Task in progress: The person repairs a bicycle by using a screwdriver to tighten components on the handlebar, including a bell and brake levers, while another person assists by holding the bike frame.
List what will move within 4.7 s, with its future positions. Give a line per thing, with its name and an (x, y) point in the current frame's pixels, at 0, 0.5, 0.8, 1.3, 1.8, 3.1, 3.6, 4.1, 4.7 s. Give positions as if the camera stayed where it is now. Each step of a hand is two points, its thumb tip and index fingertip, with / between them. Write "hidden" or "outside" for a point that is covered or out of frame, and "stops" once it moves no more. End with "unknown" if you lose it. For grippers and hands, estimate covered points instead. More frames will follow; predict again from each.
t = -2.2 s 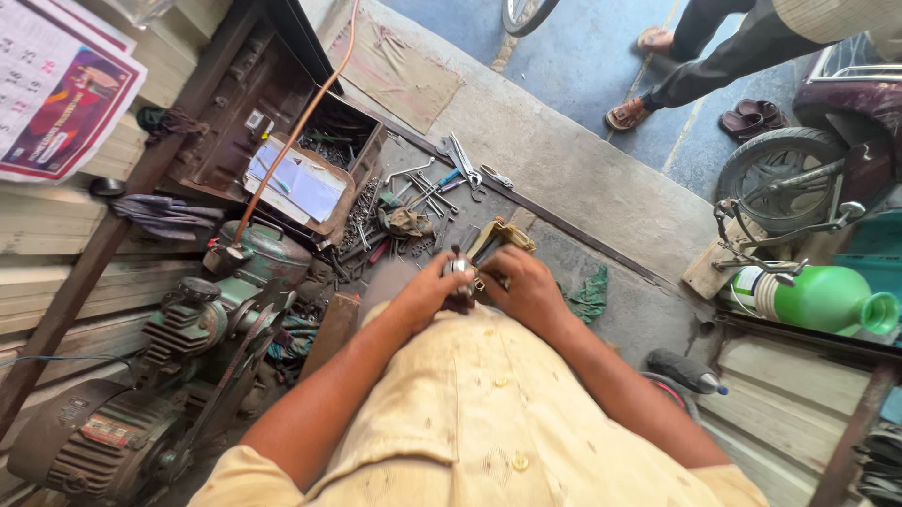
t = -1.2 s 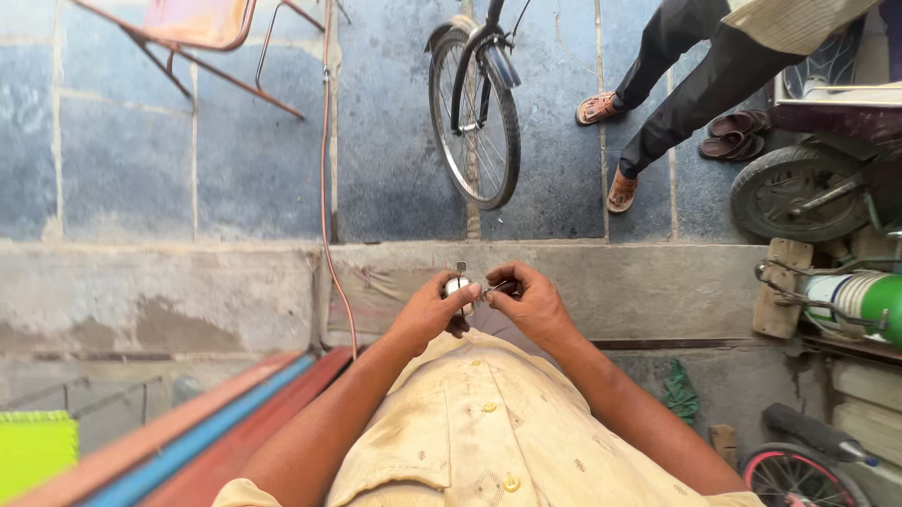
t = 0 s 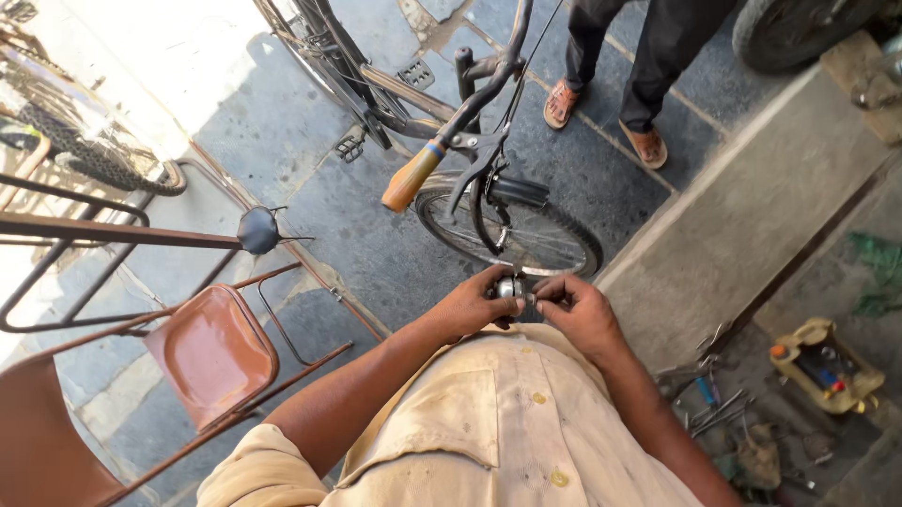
chrome bicycle bell: (510, 290) (497, 295) (505, 295) (544, 339) (538, 352) (533, 306) hidden hidden (596, 295)
purple-handled screwdriver: hidden hidden hidden hidden hidden (691, 418) (691, 418) (633, 389) (547, 346)
black bicycle with orange grips: (409, 101) (409, 101) (409, 101) (409, 101) (409, 88) (431, 131) stops
left hand: (522, 302)/(521, 275) (504, 302)/(505, 282) (509, 306)/(512, 283) (419, 128)/(402, 107) (431, 135)/(478, 141) (529, 317)/(534, 306) (495, 333)/(498, 329) (513, 323)/(511, 317) (602, 307)/(601, 298)
right hand: (539, 305)/(540, 295) (526, 311)/(528, 299) (534, 308)/(532, 296) (555, 311)/(543, 306) (547, 323)/(539, 318) (568, 325)/(572, 324) (696, 402)/(697, 404) (742, 416)/(734, 421) (602, 346)/(605, 336)

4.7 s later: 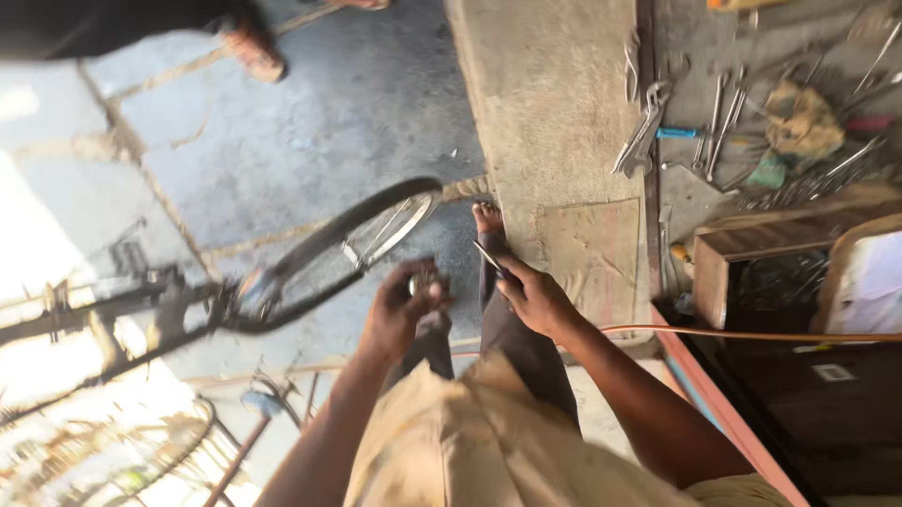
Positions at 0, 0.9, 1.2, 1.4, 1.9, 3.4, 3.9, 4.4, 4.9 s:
chrome bicycle bell: (421, 286) (325, 472) outside outside outside outside outside outside outside
purple-handled screwdriver: (499, 268) (516, 320) (530, 335) (518, 343) (449, 375) (285, 384) (288, 384) (292, 391) (300, 383)
left hand: (438, 293)/(434, 273) (382, 494)/(350, 473) outside outside outside outside outside outside outside
right hand: (501, 287)/(497, 264) outside/(433, 465) outside/(452, 497) outside outside outside outside outside outside

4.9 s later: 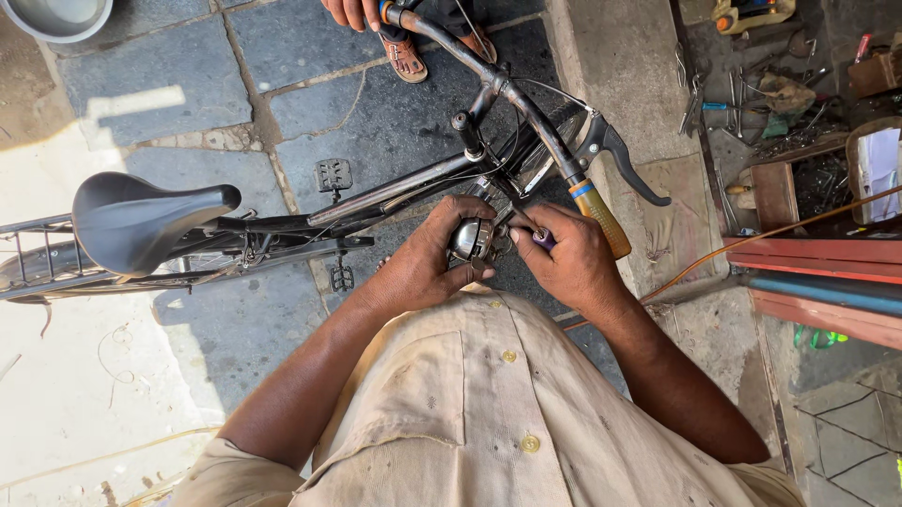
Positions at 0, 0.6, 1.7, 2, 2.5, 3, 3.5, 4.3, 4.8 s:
chrome bicycle bell: (475, 239) (497, 213) (487, 193) (488, 193) (484, 191) (483, 189) (426, 169) (438, 178) (436, 179)
purple-handled screwdriver: (537, 232) (599, 197) (559, 205) (557, 204) (559, 202) (563, 199) (585, 222) (618, 257) (627, 248)
black bicycle with orange grips: (374, 200) (374, 200) (374, 200) (374, 200) (374, 200) (374, 200) (454, 200) (468, 174) (466, 165)
left hand: (491, 279)/(490, 216) (522, 244)/(505, 187) (483, 232)/(506, 169) (484, 231)/(505, 169) (488, 229)/(507, 168) (486, 228)/(502, 165) (437, 166)/(435, 153) (444, 154)/(440, 153) (443, 156)/(449, 162)
right hand: (516, 233)/(520, 224) (576, 204)/(567, 199) (528, 204)/(531, 200) (528, 202)/(531, 202) (527, 202)/(532, 204) (529, 200)/(532, 196) (572, 266)/(605, 232) (581, 252)/(606, 223) (600, 236)/(623, 213)

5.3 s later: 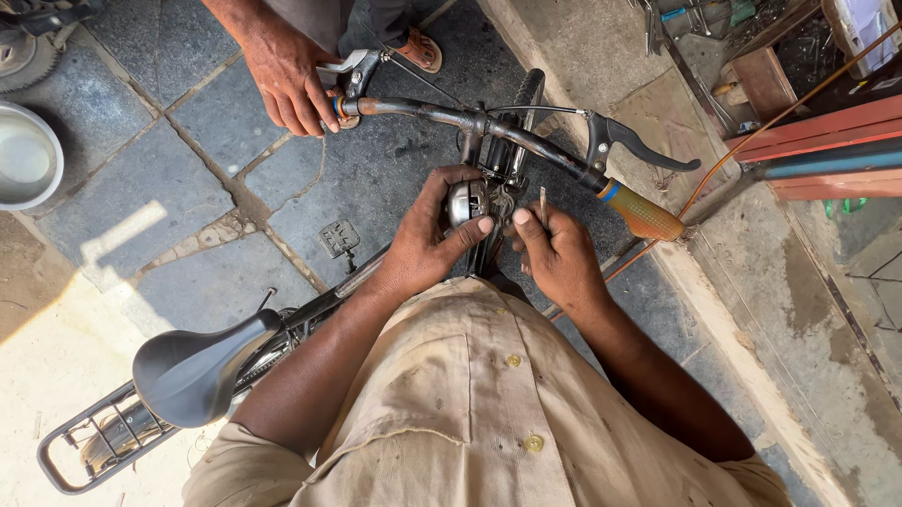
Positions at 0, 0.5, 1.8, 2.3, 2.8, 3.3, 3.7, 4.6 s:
chrome bicycle bell: (471, 203) (476, 205) (473, 226) (474, 235) (473, 235) (471, 235) stops
purple-handled screwdriver: (544, 217) (540, 217) hidden hidden (515, 248) (507, 255) stops
left hand: (491, 223)/(477, 175) (493, 228)/(478, 179) (496, 235)/(481, 209) (495, 232)/(473, 227) (492, 220)/(475, 238) (491, 219)/(469, 230) stops
right hand: (521, 214)/(514, 233) (517, 217)/(512, 233) (507, 252)/(518, 246) (505, 258)/(513, 242) (508, 254)/(516, 245) (508, 259)/(509, 234) stops

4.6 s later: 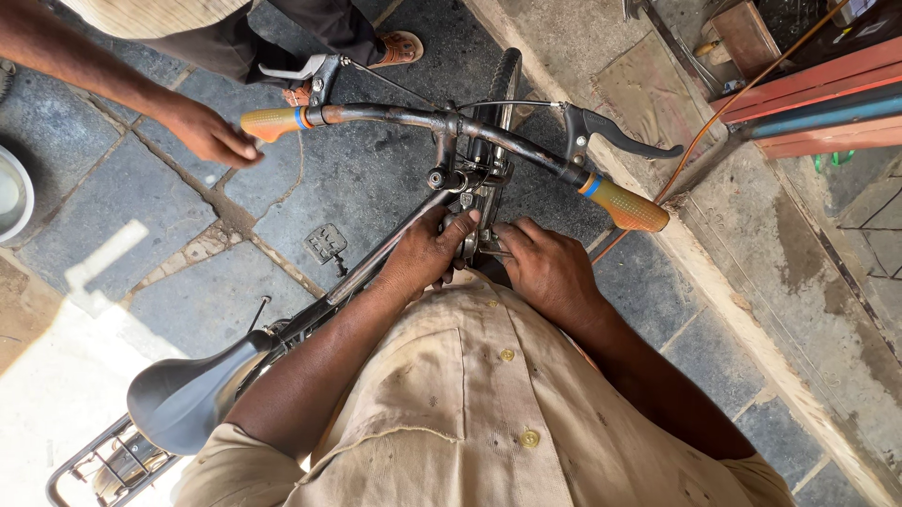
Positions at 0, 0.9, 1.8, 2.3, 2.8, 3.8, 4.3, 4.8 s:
chrome bicycle bell: (459, 234) (498, 145) (505, 119) (506, 127) stops
purple-handled screwdriver: (498, 253) (540, 253) (505, 221) (510, 227) (512, 223) (496, 204) stops
left hand: (478, 212)/(462, 227) (520, 172)/(511, 115) (517, 144)/(533, 97) (498, 169)/(526, 90) (498, 163)/(523, 84) (507, 161)/(525, 90) stops
right hand: (506, 255)/(501, 228) (524, 240)/(521, 241) (500, 188)/(495, 188) (501, 193)/(493, 166) (510, 186)/(505, 171) (505, 155)/(501, 156) stops

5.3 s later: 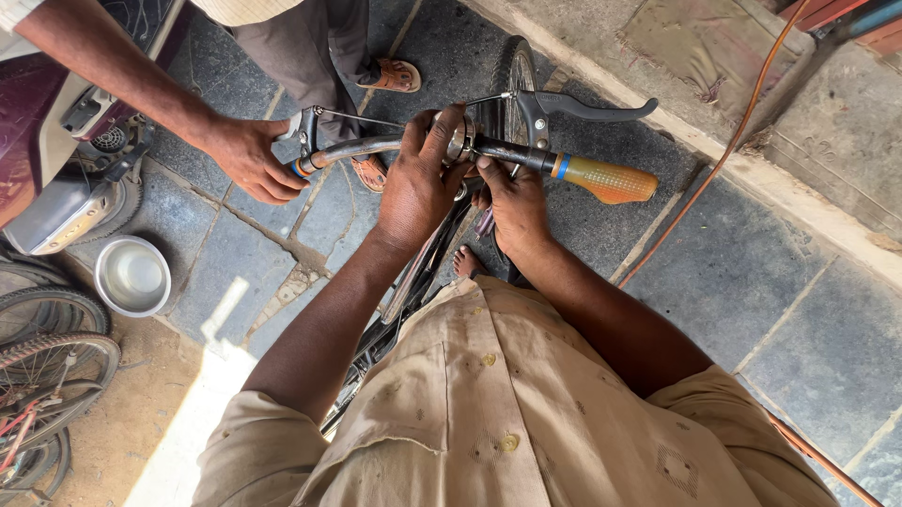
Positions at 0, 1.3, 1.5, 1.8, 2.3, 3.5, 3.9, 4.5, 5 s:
chrome bicycle bell: (455, 137) (454, 141) (453, 142) (453, 140) (456, 141) (457, 140) (459, 140) (463, 149) (451, 184)
left hand: (476, 169)/(461, 104) (467, 168)/(460, 104) (466, 170)/(460, 104) (466, 168)/(462, 104) (466, 168)/(464, 104) (466, 168)/(466, 106) (467, 169)/(468, 107) (473, 174)/(472, 113) (476, 205)/(442, 164)

